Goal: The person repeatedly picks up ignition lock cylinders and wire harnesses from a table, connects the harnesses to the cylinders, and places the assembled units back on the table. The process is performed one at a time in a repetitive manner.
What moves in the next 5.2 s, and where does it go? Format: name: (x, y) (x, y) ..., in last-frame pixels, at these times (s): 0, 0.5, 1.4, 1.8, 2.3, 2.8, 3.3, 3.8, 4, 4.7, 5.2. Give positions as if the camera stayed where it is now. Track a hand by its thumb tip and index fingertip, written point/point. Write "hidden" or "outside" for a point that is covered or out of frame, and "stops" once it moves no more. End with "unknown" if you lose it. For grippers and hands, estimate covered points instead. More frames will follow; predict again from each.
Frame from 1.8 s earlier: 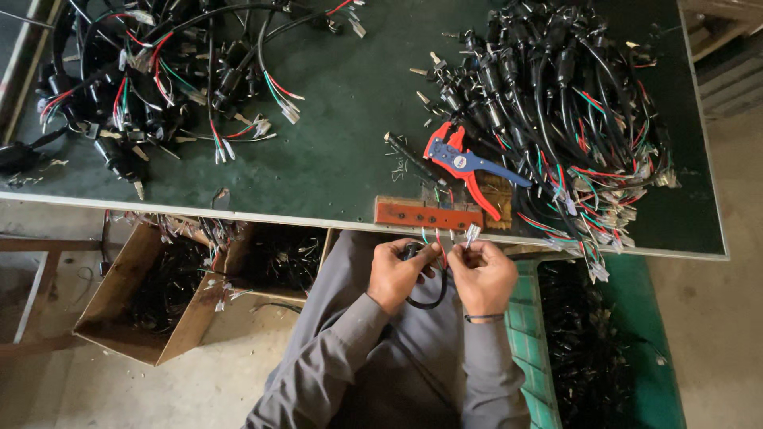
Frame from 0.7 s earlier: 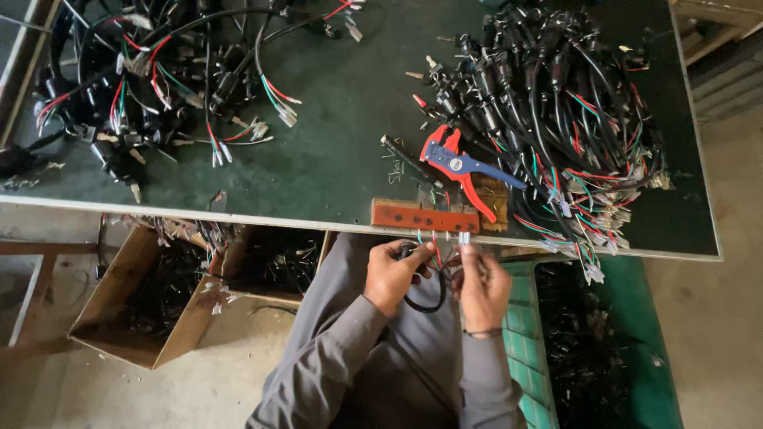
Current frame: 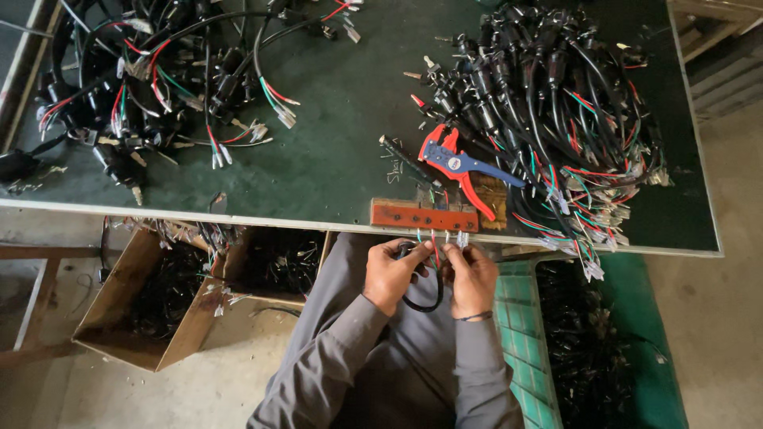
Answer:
black ignition lock with wire harness: (410, 265) (409, 263) (426, 293) (422, 297) (426, 301) (430, 304) (428, 300) (435, 308) (433, 310) (398, 310) (364, 402)
left hand: (429, 245)/(429, 255) (428, 245)/(428, 254) (435, 310)/(436, 274) (433, 322)/(435, 288) (440, 320)/(442, 293) (452, 325)/(453, 293) (438, 320)/(444, 291) (438, 326)/(450, 294) (439, 329)/(450, 296) (422, 319)/(404, 278) (362, 422)/(365, 364)
right hand: (448, 246)/(448, 253) (449, 243)/(446, 250) (434, 249)/(427, 252) (456, 293)/(445, 286) (459, 312)/(455, 292) (499, 299)/(485, 293) (575, 310)/(557, 308) (476, 308)/(478, 309) (462, 308)/(467, 311) (424, 375)/(420, 379) (486, 426)/(487, 422)

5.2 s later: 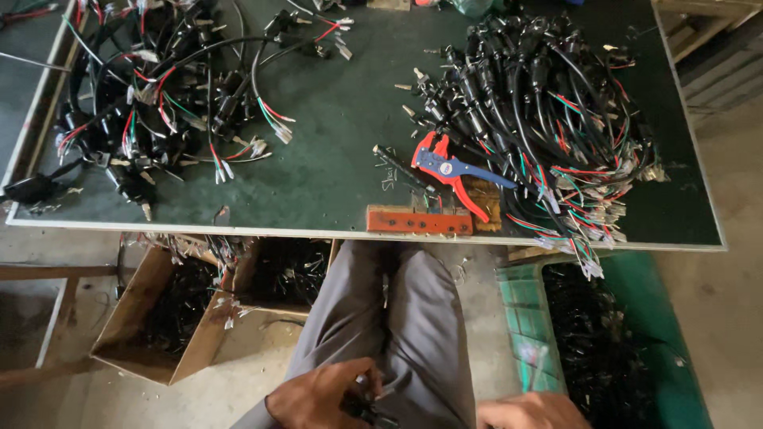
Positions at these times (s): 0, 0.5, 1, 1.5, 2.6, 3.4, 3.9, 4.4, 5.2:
black ignition lock with wire harness: (367, 408) (520, 113) hidden hidden hidden hidden hidden hidden hidden
black ignition lock with wire harness: hidden hidden (223, 51) (188, 8) (367, 318) (391, 316) (395, 326) (403, 323) (393, 318)
left hand: (367, 428)/(368, 370) (339, 292)/(361, 261) (205, 109)/(195, 74) (207, 22)/(199, 23) (371, 319)/(368, 294) (420, 307)/(419, 296) (429, 324)/(427, 312) (425, 320)/(421, 314) (429, 315)/(431, 314)
right hand: (490, 428)/(492, 425) (526, 163)/(540, 139) (521, 236)/(523, 221) (473, 319)/(468, 306) (533, 301)/(501, 303) (437, 322)/(437, 310) (439, 328)/(441, 321) (445, 335)/(449, 324) (436, 321)/(433, 320)

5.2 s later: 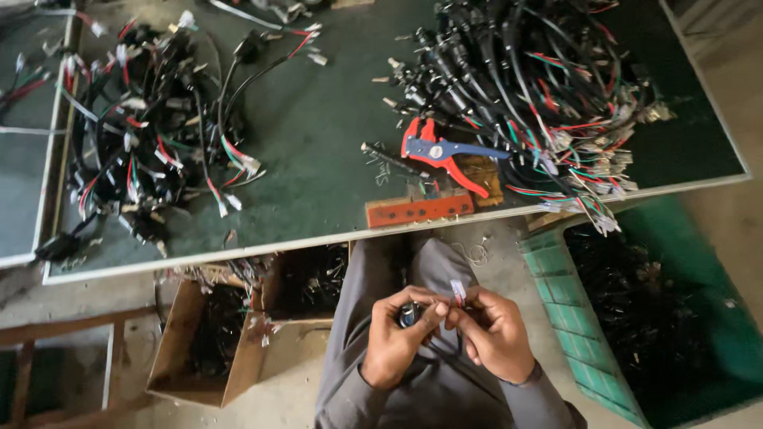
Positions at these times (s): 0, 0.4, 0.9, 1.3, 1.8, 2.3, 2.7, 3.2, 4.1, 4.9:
black ignition lock with wire harness: (412, 316) (414, 295) (403, 265) (400, 264) (400, 259) (411, 261) (410, 261) (410, 262) (409, 261) (460, 340)
left hand: (444, 308)/(447, 307) (436, 283)/(437, 277) (418, 248)/(418, 249) (414, 244)/(416, 247) (416, 241)/(417, 242) (431, 245)/(433, 253) (428, 243)/(428, 249) (427, 241)/(428, 250) (425, 239)/(426, 246) (464, 377)/(483, 331)
right hand: (455, 312)/(452, 311) (455, 270)/(461, 278) (436, 240)/(445, 245) (435, 241)/(444, 248) (441, 242)/(442, 238) (451, 234)/(459, 239) (444, 239)/(454, 243) (444, 239)/(454, 244) (451, 231)/(450, 240) (438, 245)/(431, 250)

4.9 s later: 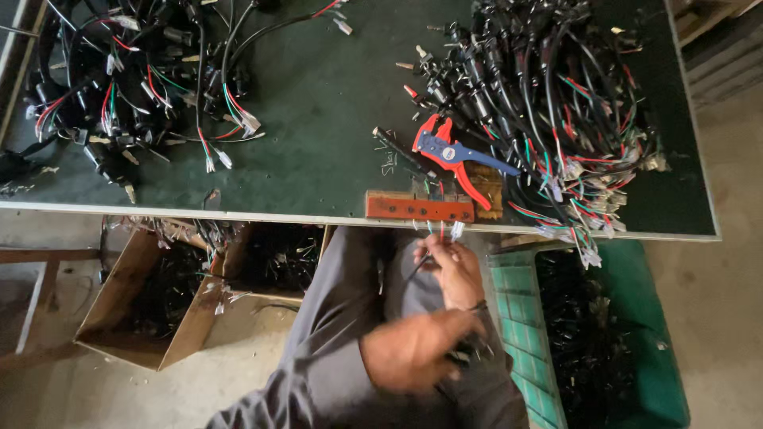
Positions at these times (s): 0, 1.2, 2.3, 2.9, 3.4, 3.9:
black ignition lock with wire harness: (447, 340) (428, 312) (427, 309) (430, 309) stops
left hand: (451, 378)/(480, 336) (426, 331)/(437, 316) (433, 318)/(445, 302) (438, 320)/(449, 301) (441, 322)/(448, 300) (443, 325)/(449, 295)
right hand: (436, 240)/(427, 245) (445, 338)/(448, 316) (485, 308)/(480, 307) (470, 312)/(473, 306) (458, 311)/(462, 306) (468, 304)/(455, 318)

